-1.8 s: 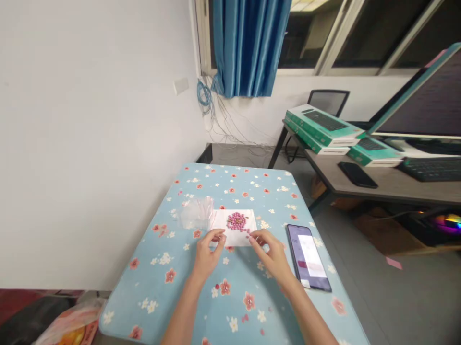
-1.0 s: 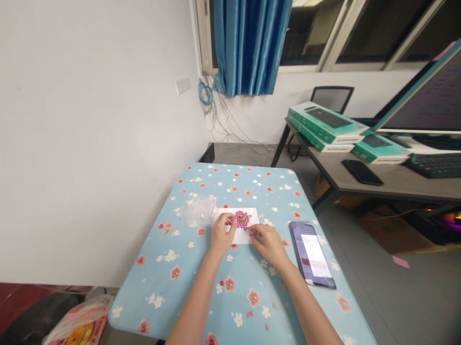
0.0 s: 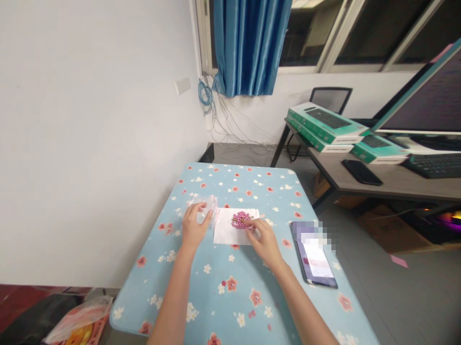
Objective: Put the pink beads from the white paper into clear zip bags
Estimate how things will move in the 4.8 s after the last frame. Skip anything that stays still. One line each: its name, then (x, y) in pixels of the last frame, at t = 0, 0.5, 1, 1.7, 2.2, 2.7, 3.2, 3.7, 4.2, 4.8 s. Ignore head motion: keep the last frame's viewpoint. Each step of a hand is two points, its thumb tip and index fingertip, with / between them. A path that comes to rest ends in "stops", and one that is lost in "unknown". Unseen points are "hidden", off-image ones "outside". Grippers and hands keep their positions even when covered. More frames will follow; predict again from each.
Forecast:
clear zip bag: hidden (205, 207) (206, 208) (236, 218) (228, 217) (224, 216) (227, 217) stops
left hand: (210, 212)/(207, 206) (205, 220)/(202, 203) (205, 214)/(206, 202) (243, 224)/(236, 202) (233, 218)/(226, 205) (233, 218)/(222, 204) (235, 220)/(226, 205) stops
right hand: (249, 229)/(243, 226) (207, 216)/(208, 211) (208, 214)/(205, 213) (241, 215)/(236, 215) (238, 211)/(234, 207) (257, 220)/(254, 218) (258, 232)/(253, 230) (251, 215)/(250, 214) (241, 210)/(238, 207) (255, 233)/(253, 231)

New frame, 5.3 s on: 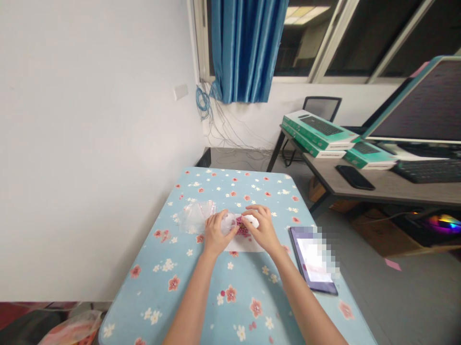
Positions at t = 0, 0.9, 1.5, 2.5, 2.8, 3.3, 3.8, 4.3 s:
left hand: (235, 226)/(228, 212) (233, 224)/(223, 209) (231, 223)/(222, 209) (231, 231)/(237, 222) (225, 220)/(236, 215) (216, 203)/(238, 214) (215, 203)/(238, 214) (220, 204)/(237, 216)
right hand: (243, 218)/(241, 217) (246, 224)/(245, 222) (250, 237)/(250, 237) (229, 217)/(226, 219) (244, 214)/(241, 213) (252, 236)/(250, 233) (250, 228)/(248, 228) (235, 208)/(233, 209)

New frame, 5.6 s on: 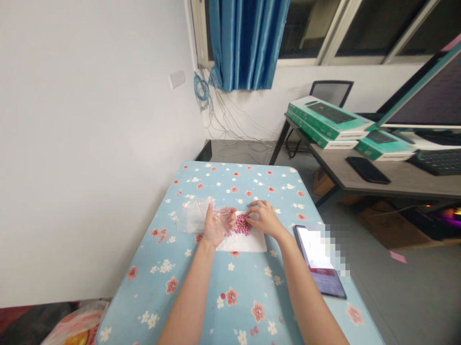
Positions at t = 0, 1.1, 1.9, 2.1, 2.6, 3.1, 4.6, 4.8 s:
clear zip bag: (222, 219) (228, 222) (225, 221) (222, 219) (222, 219) (227, 221) (234, 219) (234, 220)
left hand: (211, 201)/(235, 211) (219, 203)/(236, 215) (216, 202)/(237, 214) (212, 202)/(234, 211) (211, 201)/(233, 210) (217, 201)/(239, 215) (222, 203)/(239, 208) (231, 207)/(234, 209)
right hand: (247, 218)/(245, 217) (238, 207)/(236, 207) (250, 206)/(246, 204) (257, 216)/(254, 213) (256, 222)/(253, 220) (250, 207)/(249, 207) (244, 210)/(244, 211) (243, 210)/(243, 211)

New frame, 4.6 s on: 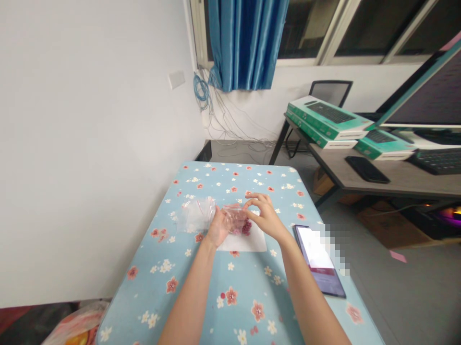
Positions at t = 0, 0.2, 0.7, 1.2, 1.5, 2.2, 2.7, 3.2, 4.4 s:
clear zip bag: (233, 218) (234, 220) (233, 219) (232, 221) (234, 221) (233, 220) (234, 222) (234, 221) (245, 199)
left hand: (221, 202)/(238, 208) (230, 206)/(234, 208) (229, 207)/(232, 209) (234, 212)/(230, 213) (231, 208)/(232, 211) (227, 206)/(233, 211) (237, 213)/(234, 213) (235, 213)/(229, 211) (248, 187)/(240, 184)

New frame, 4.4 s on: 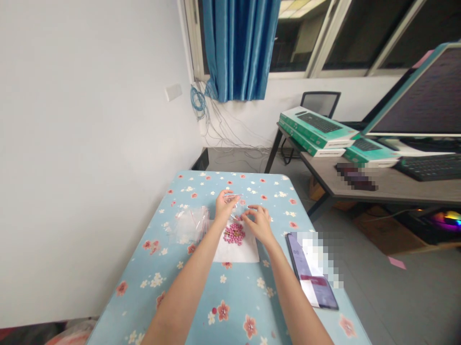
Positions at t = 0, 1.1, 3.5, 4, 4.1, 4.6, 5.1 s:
clear zip bag: hidden (198, 222) (214, 230) (214, 228) (214, 229) stops
pink bead: hidden hidden hidden hidden hidden (241, 237) (227, 223)
left hand: (240, 197)/(233, 193) (200, 228)/(196, 212) (224, 230)/(211, 214) (223, 230)/(211, 214) (223, 230)/(212, 214) (226, 232)/(216, 215) (227, 235)/(218, 215)
right hand: (243, 215)/(242, 217) (221, 223)/(219, 220) unknown

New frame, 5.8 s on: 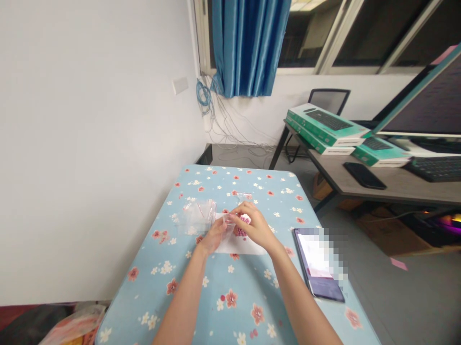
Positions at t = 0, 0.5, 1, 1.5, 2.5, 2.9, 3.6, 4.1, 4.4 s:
clear zip bag: (224, 226) (224, 220) stops
pink bead: hidden hidden hidden hidden hidden hidden hidden (252, 227) (248, 204)
left hand: (227, 224)/(236, 217) (216, 209)/(235, 210) (213, 203)/(231, 204) (214, 203)/(232, 204) (220, 209)/(234, 208) (215, 206)/(233, 207) stops
right hand: (231, 215)/(230, 217) (241, 210)/(237, 209) (247, 240)/(247, 238) (245, 234)/(245, 236) (233, 204)/(230, 204) (255, 219)/(253, 219) (253, 230)/(253, 229) (253, 226)/(253, 226) (248, 205)/(248, 206)

